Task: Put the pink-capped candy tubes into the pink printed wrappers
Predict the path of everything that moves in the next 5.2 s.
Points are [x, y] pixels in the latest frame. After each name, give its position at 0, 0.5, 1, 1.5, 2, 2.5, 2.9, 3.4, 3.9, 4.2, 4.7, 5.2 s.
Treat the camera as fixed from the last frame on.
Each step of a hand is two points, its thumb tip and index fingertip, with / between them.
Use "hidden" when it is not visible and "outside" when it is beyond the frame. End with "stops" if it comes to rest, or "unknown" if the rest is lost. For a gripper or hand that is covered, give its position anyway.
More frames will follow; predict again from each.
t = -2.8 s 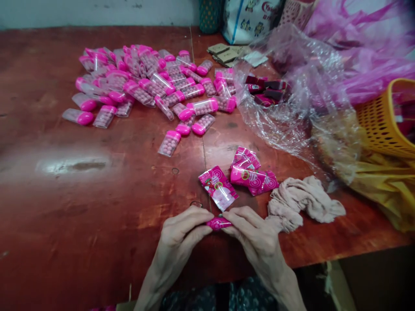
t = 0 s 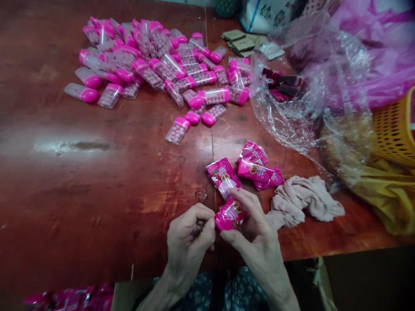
candy tube in pink wrapper: [230, 215] [228, 216] [233, 220] [232, 220] [227, 216] [228, 237] [223, 243] [210, 243] [212, 248] [210, 251] [213, 251] [250, 260]
left hand: [214, 220]/[218, 227] [211, 224]/[215, 227] [217, 222]/[218, 217] [220, 223]/[221, 216] [226, 227]/[222, 207] [218, 218]/[231, 216] [218, 214]/[224, 212] [216, 209]/[220, 213] [226, 245]/[227, 226] [224, 240]/[223, 228] [223, 240]/[221, 231] [268, 257]/[257, 227]
right hand: [220, 230]/[232, 191] [227, 218]/[236, 196] [228, 221]/[244, 213] [226, 221]/[232, 211] [235, 217]/[231, 205] [233, 221]/[225, 215] [231, 223]/[230, 217] [233, 219]/[231, 233] [235, 225]/[230, 236] [234, 223]/[229, 235] [241, 231]/[228, 235] [271, 224]/[260, 232]

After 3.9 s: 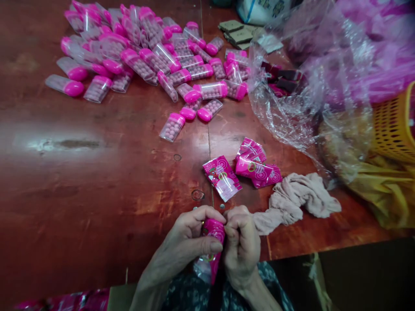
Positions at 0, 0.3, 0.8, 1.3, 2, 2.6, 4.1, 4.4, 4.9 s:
candy tube in pink wrapper: [209, 251] [208, 254] [211, 254] [250, 264] [265, 165] [247, 136] hidden hidden hidden
bunch of wrapped candy tubes: [258, 171] [258, 171] [258, 171] [258, 171] [263, 164] [242, 139] hidden hidden hidden
crumpled beige cloth: [299, 198] [299, 198] [299, 198] [299, 198] [299, 198] [299, 198] [299, 198] [297, 197] [306, 204]
left hand: [224, 247]/[225, 227] [222, 243]/[221, 229] [221, 243]/[219, 232] [268, 261]/[256, 228] [277, 140]/[272, 138] [246, 110]/[251, 117] [161, 272]/[149, 248] [261, 211]/[266, 215] [216, 195]/[222, 184]
right hand: [233, 226]/[228, 237] [232, 224]/[227, 236] [239, 233]/[226, 236] [271, 226]/[259, 233] [281, 178]/[285, 168] [249, 146]/[266, 125] [266, 238]/[274, 201] [293, 202]/[285, 191] [290, 163]/[281, 163]

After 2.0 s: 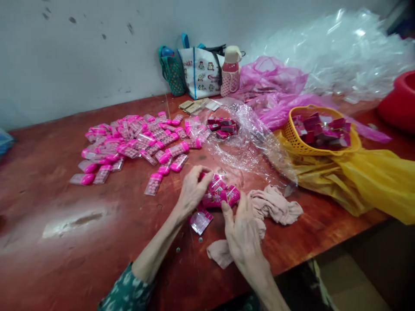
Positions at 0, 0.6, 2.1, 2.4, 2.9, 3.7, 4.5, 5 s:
candy tube in pink wrapper: [214, 195] [190, 182] hidden hidden hidden hidden hidden hidden
bunch of wrapped candy tubes: [224, 193] [198, 180] hidden hidden hidden hidden hidden hidden
pink printed wrapper: [199, 219] [199, 219] [199, 219] [199, 219] [199, 219] [194, 201] [180, 226] [175, 237]
left hand: [212, 177]/[211, 176] [182, 168]/[194, 167] [138, 310]/[126, 287] [236, 235]/[243, 238] [181, 232]/[181, 221] [193, 204]/[196, 200] [179, 224]/[181, 225] [177, 235]/[168, 237]
right hand: [226, 202]/[238, 191] [191, 188]/[202, 170] [210, 255]/[209, 224] [249, 219]/[250, 210] [230, 189]/[231, 189] [207, 202]/[195, 197] [183, 218]/[180, 231] [166, 250]/[163, 233]

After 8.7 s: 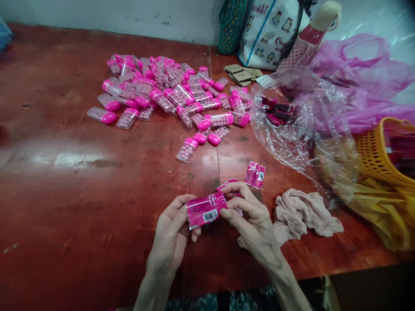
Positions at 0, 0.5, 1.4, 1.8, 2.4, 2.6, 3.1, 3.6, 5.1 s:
pink printed wrapper: [206, 210] [214, 208] [206, 215] [194, 215] [149, 213] [148, 213] [145, 208] [160, 210] [175, 213]
pink-capped candy tube: [187, 149] [187, 149] [187, 149] [187, 149] [185, 154] [185, 157] [196, 175] [205, 197] [226, 205]
left hand: [191, 205]/[196, 201] [195, 214]/[193, 209] [202, 211]/[206, 213] [182, 205]/[187, 206] [123, 208]/[137, 203] [123, 207]/[135, 203] [118, 206]/[127, 202] [135, 208]/[147, 203] [156, 210]/[162, 210]
right hand: [223, 208]/[223, 218] [227, 199]/[221, 209] [219, 202]/[216, 224] [197, 215]/[197, 225] [173, 164]/[179, 145] [180, 160]/[188, 148] [189, 167]/[198, 163] [199, 196]/[212, 180] [223, 201]/[233, 189]

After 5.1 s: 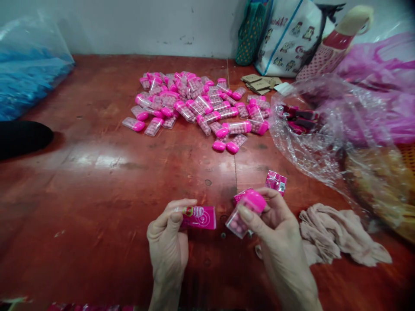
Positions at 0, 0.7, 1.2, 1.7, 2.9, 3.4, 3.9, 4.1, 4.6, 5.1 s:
pink printed wrapper: [196, 217] [200, 211] [205, 212] [208, 211] [209, 206] [205, 206] stops
pink-capped candy tube: [246, 213] [235, 201] [241, 200] [238, 205] [216, 205] [211, 205] stops
left hand: [179, 212]/[184, 212] [186, 214]/[191, 215] [191, 212]/[198, 212] [193, 216]/[197, 213] [210, 209]/[199, 195] [211, 212]/[204, 200] [212, 210]/[199, 189] [208, 206]/[201, 193] [205, 206]/[207, 201] [203, 199]/[215, 197]
right hand: [245, 210]/[254, 198] [234, 193]/[250, 191] [242, 190]/[255, 191] [232, 199]/[248, 195] [231, 207]/[234, 201] [224, 209]/[225, 205] [222, 214]/[224, 210] [220, 212]/[222, 209] [212, 219]/[218, 216] [208, 218]/[214, 202]

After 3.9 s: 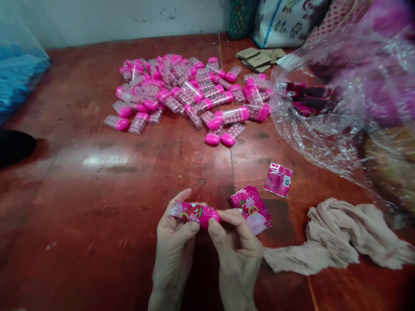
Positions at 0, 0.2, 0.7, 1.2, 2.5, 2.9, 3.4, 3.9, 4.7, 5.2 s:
pink printed wrapper: [193, 213] [192, 211] [192, 211] [193, 210] [225, 243] [241, 266] [236, 263] [230, 249] [223, 251] [222, 247]
pink-capped candy tube: [199, 215] [198, 213] [197, 214] [197, 213] [226, 241] [241, 259] [235, 257] [227, 243] [221, 244] [221, 241]
left hand: [201, 219]/[188, 193] [195, 215]/[189, 198] [193, 215]/[197, 208] [191, 206]/[207, 202] [214, 228]/[226, 227] [223, 241]/[246, 236] [216, 244]/[227, 252] [224, 236]/[219, 215] [216, 231]/[216, 213] [219, 224]/[220, 211]
right hand: [213, 224]/[215, 219] [212, 221]/[213, 217] [201, 230]/[208, 226] [197, 228]/[204, 210] [239, 234]/[231, 223] [243, 231]/[234, 226] [234, 229]/[224, 233] [238, 217]/[228, 223] [235, 225]/[229, 236] [239, 216]/[232, 223]

